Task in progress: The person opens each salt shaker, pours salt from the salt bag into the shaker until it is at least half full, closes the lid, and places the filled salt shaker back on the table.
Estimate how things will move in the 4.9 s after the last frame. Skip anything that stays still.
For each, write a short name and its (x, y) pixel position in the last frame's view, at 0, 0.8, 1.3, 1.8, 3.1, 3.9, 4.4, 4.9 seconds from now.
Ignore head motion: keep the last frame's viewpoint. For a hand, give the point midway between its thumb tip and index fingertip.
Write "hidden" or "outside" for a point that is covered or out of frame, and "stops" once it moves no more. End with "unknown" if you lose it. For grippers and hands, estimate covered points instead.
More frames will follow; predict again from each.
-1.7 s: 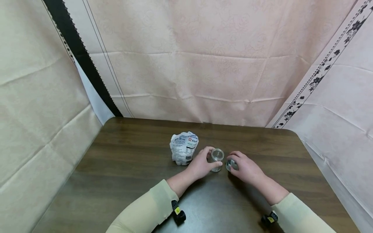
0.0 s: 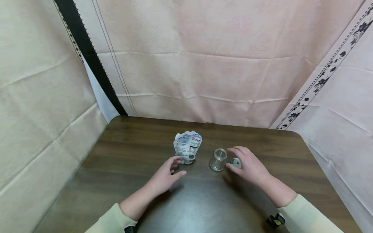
white printed salt bag: (188, 147) (188, 147) (186, 148) (185, 148) (188, 147) (195, 145) (199, 145) (200, 145)
left hand: (182, 163) (175, 155) (184, 151) (186, 153) (188, 154) (193, 155) stops
right hand: (226, 157) (202, 140) (189, 133) (184, 135) (186, 135) (196, 130) (205, 131) (212, 133)

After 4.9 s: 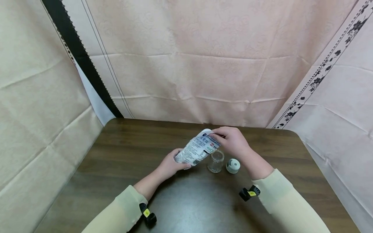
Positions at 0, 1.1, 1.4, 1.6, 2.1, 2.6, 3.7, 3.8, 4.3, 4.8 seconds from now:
left hand: (188, 158) (184, 156) (183, 154) (182, 153) (181, 151) (181, 151) (183, 149) stops
right hand: (208, 136) (214, 139) (215, 140) (215, 140) (217, 141) (218, 142) (221, 142) stops

